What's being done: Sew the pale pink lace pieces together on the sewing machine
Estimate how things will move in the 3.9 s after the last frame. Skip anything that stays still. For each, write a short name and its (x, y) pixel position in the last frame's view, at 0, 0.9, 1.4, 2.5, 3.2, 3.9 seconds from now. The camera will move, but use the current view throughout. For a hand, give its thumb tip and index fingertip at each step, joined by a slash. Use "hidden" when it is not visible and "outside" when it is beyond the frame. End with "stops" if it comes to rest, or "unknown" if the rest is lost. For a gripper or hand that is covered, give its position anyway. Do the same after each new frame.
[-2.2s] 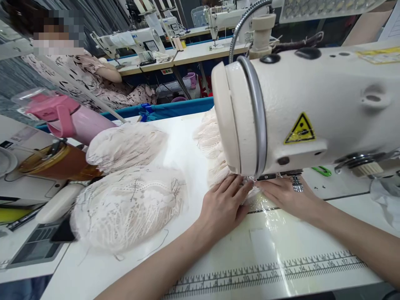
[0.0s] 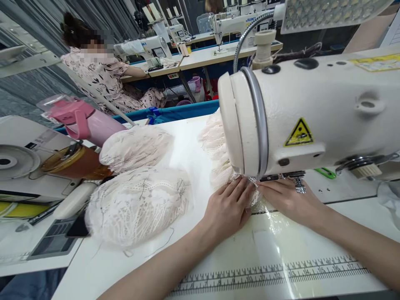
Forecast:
pale pink lace piece: (247, 187) (243, 182) (240, 179) (234, 176) (233, 175) (226, 172)
right hand: (271, 189)/(259, 189) (271, 190)/(256, 187) (260, 195)/(251, 196) (273, 186)/(258, 186) (261, 193)/(256, 186) (256, 195)/(253, 180)

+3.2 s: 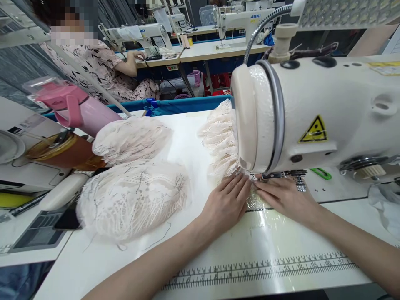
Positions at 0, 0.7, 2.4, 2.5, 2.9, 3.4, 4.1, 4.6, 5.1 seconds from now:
pale pink lace piece: (134, 198) (134, 198) (209, 214) (250, 236) (250, 218) (253, 206) (250, 203) (248, 203) (242, 196)
left hand: (247, 197)/(252, 182) (245, 194)/(249, 179) (203, 232)/(214, 211) (264, 278)/(267, 250) (246, 222)/(257, 209) (254, 196)/(256, 181) (252, 193)/(256, 180) (253, 195)/(256, 182) (220, 234)/(233, 224)
right hand: (260, 191)/(256, 183) (255, 193)/(252, 178) (277, 192)/(257, 188) (268, 188)/(258, 180) (270, 195)/(254, 196) (274, 189)/(256, 188) (272, 188)/(256, 184) (272, 188)/(257, 185) (271, 195)/(255, 195)

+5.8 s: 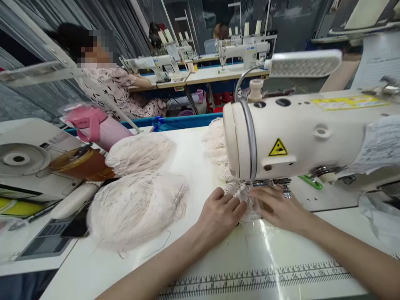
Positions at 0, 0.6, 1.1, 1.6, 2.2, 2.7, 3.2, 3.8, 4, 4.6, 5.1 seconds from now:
pale pink lace piece: (241, 198) (244, 201) (243, 199) (245, 197) (242, 195) (240, 192) (241, 192) (239, 188) (239, 188) (239, 188) (236, 189)
left hand: (235, 204)/(242, 209) (240, 212)/(250, 194) (243, 211)/(249, 194) (246, 210)/(251, 192) (239, 207)/(249, 195) (240, 206)/(246, 193) (243, 206)/(247, 192) (243, 206)/(246, 191) (242, 205)/(246, 190) (240, 202)/(244, 202) (239, 204)/(240, 202)
right hand: (260, 204)/(249, 199) (259, 203)/(249, 205) (258, 202)/(249, 204) (262, 196)/(255, 196) (259, 201)/(249, 199) (258, 203)/(249, 201) (259, 200)/(251, 198) (263, 195)/(253, 191) (265, 196)/(250, 193) (261, 198)/(251, 194) (251, 206)/(249, 207)

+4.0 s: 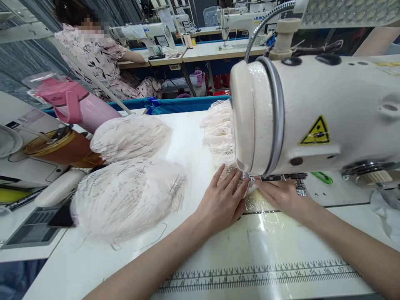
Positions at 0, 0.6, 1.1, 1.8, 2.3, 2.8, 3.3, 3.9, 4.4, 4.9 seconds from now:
pale pink lace piece: (241, 179) (241, 180) (238, 181) (235, 183) (236, 185) (240, 186) (239, 186) (243, 187) (244, 187) (237, 180)
left hand: (245, 197)/(248, 182) (243, 195)/(246, 194) (241, 197)/(242, 194) (245, 204)/(240, 210) (244, 205)/(239, 214) (239, 208)/(249, 185) (238, 206)/(248, 184) (245, 209)/(249, 183) (248, 208)/(252, 182) (246, 200)/(249, 194)
right hand: (270, 189)/(253, 184) (264, 190)/(253, 186) (254, 200)/(252, 200) (255, 209)/(252, 210) (257, 212)/(253, 215) (254, 209)/(249, 214) (256, 205)/(250, 212) (261, 201)/(259, 201) (271, 193)/(261, 193) unknown

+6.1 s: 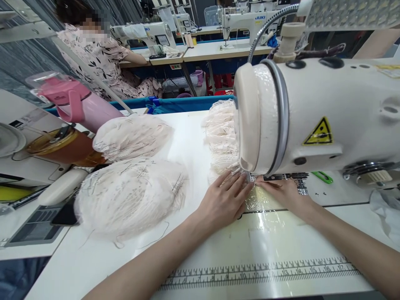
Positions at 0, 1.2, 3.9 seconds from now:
left hand: (246, 198)/(252, 185) (244, 192)/(251, 182) (147, 207)/(158, 204)
right hand: (265, 188)/(252, 183) (261, 191)/(254, 183) (285, 186)/(261, 189)

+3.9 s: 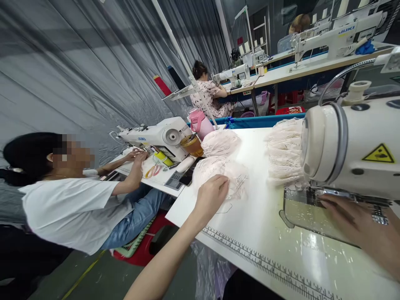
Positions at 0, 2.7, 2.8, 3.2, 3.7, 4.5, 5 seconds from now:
pale pink lace piece: (220, 176) (300, 222) (300, 223) (303, 210) (307, 204) (304, 199) (303, 197)
left hand: (228, 183)/(232, 184) (318, 217)/(316, 196) (318, 217)/(316, 196) (329, 277)/(310, 254) (296, 226)/(301, 226) (306, 219)/(314, 219) (308, 220)/(319, 217)

